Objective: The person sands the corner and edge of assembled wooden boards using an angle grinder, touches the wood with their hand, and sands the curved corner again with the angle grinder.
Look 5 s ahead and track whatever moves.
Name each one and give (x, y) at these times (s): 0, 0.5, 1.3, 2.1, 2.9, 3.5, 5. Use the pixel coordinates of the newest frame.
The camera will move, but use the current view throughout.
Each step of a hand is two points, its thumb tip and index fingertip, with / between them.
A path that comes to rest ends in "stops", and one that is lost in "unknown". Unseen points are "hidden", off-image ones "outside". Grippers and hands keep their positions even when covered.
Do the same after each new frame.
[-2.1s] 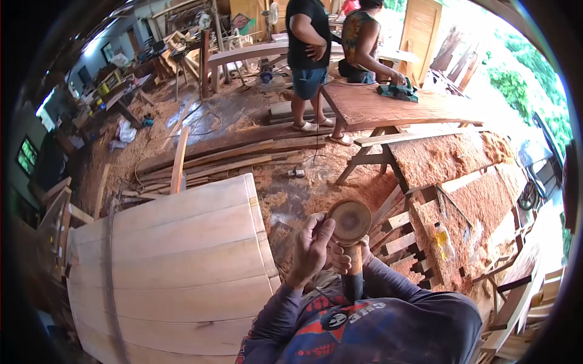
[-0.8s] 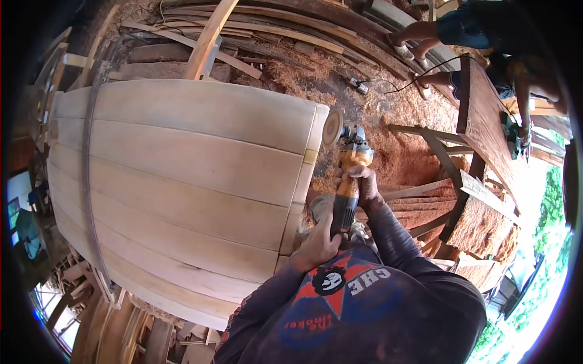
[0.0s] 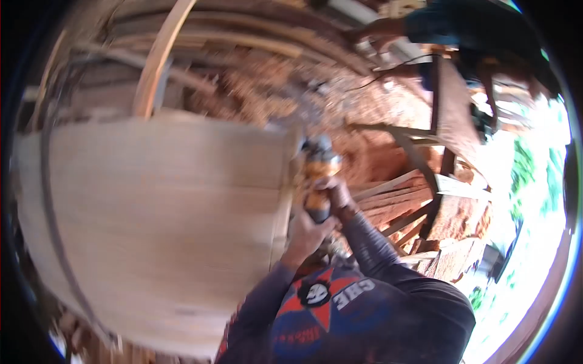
orange and black angle grinder with sanding disc: (319, 171) (294, 173) (319, 175) (322, 178) (317, 185) (321, 179) (314, 185)
left hand: (331, 219)/(312, 197) (326, 222)/(315, 208) (327, 222)/(309, 205) (331, 227)/(314, 202) (327, 230)/(308, 213) (327, 227)/(307, 211) (323, 232)/(301, 211)
right hand: (319, 186)/(305, 178) (287, 194)/(289, 181) (317, 187)/(304, 178) (315, 191)/(307, 180) (313, 195)/(303, 190) (314, 192)/(305, 181) (309, 199)/(301, 190)

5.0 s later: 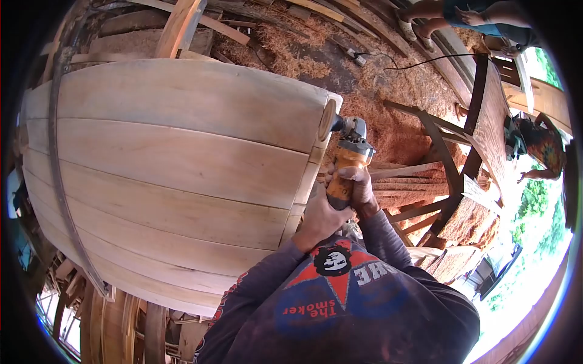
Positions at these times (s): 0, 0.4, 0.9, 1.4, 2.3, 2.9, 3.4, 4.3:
orange and black angle grinder with sanding disc: (350, 157) (356, 163) (350, 165) (341, 170) (340, 173) (345, 184) (340, 182) (338, 198)
left hand: (349, 209)/(330, 182) (355, 216)/(341, 191) (350, 215)/(329, 195) (347, 220)/(336, 193) (343, 220)/(332, 195) (343, 230)/(323, 210) (338, 227)/(326, 206) (338, 241)/(315, 215)
right hand: (343, 171)/(334, 160) (344, 177)/(338, 164) (345, 179)/(333, 170) (330, 187)/(327, 176) (331, 187)/(326, 178) (343, 198)/(329, 185) (332, 196)/(324, 186) (332, 211)/(324, 201)

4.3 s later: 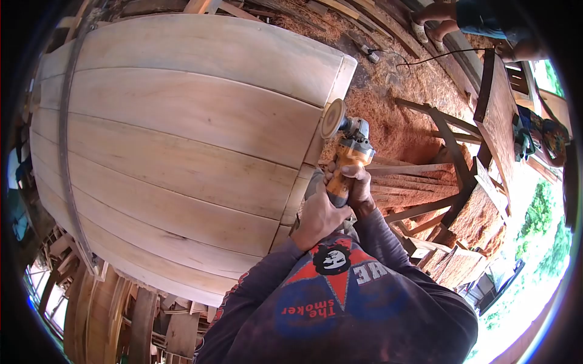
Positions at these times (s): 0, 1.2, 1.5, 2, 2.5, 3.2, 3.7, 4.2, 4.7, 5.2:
orange and black angle grinder with sanding disc: (351, 157) (346, 163) (337, 161) (344, 170) (339, 170) (346, 171) (338, 163) (342, 181) stops
left hand: (349, 207)/(325, 179) (342, 212)/(322, 183) (339, 215)/(332, 185) (338, 219)/(319, 196) (338, 220)/(326, 189) (341, 219)/(320, 195) (337, 212)/(327, 184) (335, 229)/(318, 201) (334, 226)/(315, 197) (335, 230)/(324, 197)
right hand: (345, 169)/(335, 160) (338, 176)/(330, 163) (322, 176)/(323, 168) (337, 184)/(327, 172) (328, 184)/(324, 173) (337, 183)/(329, 169) (324, 176)/(321, 167) (329, 197)/(326, 179) (328, 192)/(322, 178) (326, 196)/(323, 183)

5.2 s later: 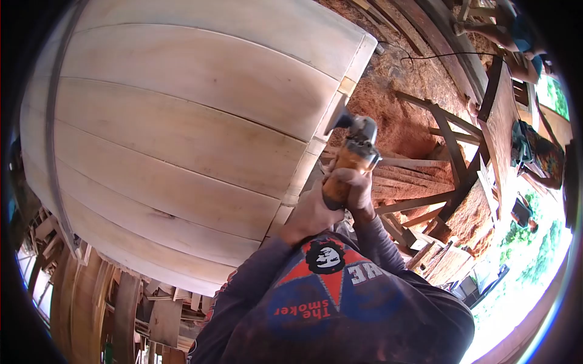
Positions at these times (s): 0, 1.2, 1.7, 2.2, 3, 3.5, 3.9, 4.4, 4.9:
orange and black angle grinder with sanding disc: (355, 158) (348, 164) (344, 166) (345, 181) (333, 175) (337, 203) (332, 190) (330, 185) (333, 202)
left hand: (343, 211)/(332, 175) (338, 213)/(318, 184) (336, 216)/(319, 182) (334, 229)/(319, 195) (328, 225)/(319, 192) (323, 246)/(304, 225) (322, 235)/(303, 204) (321, 230)/(311, 203) (321, 243)/(305, 211)
right hand: (339, 172)/(336, 159) (342, 177)/(331, 162) (333, 181)/(326, 167) (331, 196)/(327, 179) (319, 191)/(316, 180) (328, 218)/(317, 201) (324, 206)/(316, 188) (318, 199)/(311, 192) (323, 215)/(317, 199)

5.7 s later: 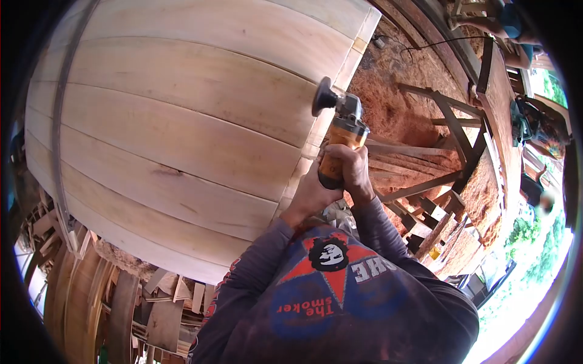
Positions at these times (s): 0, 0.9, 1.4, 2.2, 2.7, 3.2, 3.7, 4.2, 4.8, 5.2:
orange and black angle grinder with sanding disc: (343, 137) (336, 168) (340, 170) (320, 171) (334, 183) (329, 179) (335, 186) (326, 192) (312, 199) (324, 200)
left hand: (344, 190)/(328, 158) (329, 216)/(311, 193) (331, 219)/(318, 193) (324, 221)/(317, 193) (326, 230)/(307, 209) (324, 226)/(306, 204) (327, 235)/(308, 213) (320, 238)/(301, 220) (312, 244)/(305, 213) (318, 243)/(299, 223)
right hand: (334, 151)/(329, 145) (327, 179)/(318, 169) (324, 182)/(320, 173) (306, 187)/(307, 176) (324, 195)/(315, 183) (318, 192)/(310, 182) (323, 200)/(319, 184) (317, 207)/(311, 193) (299, 217)/(299, 208) (315, 216)/(308, 199)

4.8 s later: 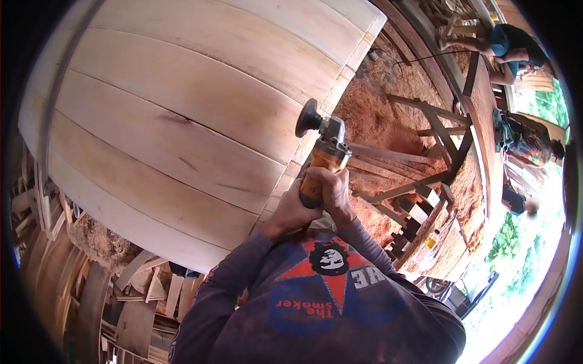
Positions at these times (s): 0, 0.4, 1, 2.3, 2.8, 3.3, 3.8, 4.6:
orange and black angle grinder with sanding disc: (325, 158) (334, 165) (319, 163) (325, 180) (319, 181) (315, 196) (314, 192) (321, 188)
left hand: (321, 210)/(314, 180) (325, 212)/(306, 191) (317, 214)/(312, 185) (316, 226)/(297, 204) (311, 226)/(293, 198) (305, 241)/(289, 214) (303, 237)/(286, 216) (312, 235)/(294, 215)
right hand: (315, 171)/(313, 165) (328, 177)/(318, 164) (308, 175)/(307, 170) (316, 192)/(311, 179) (310, 192)/(305, 178) (302, 209)/(299, 194) (307, 203)/(301, 188) (315, 197)/(309, 184)

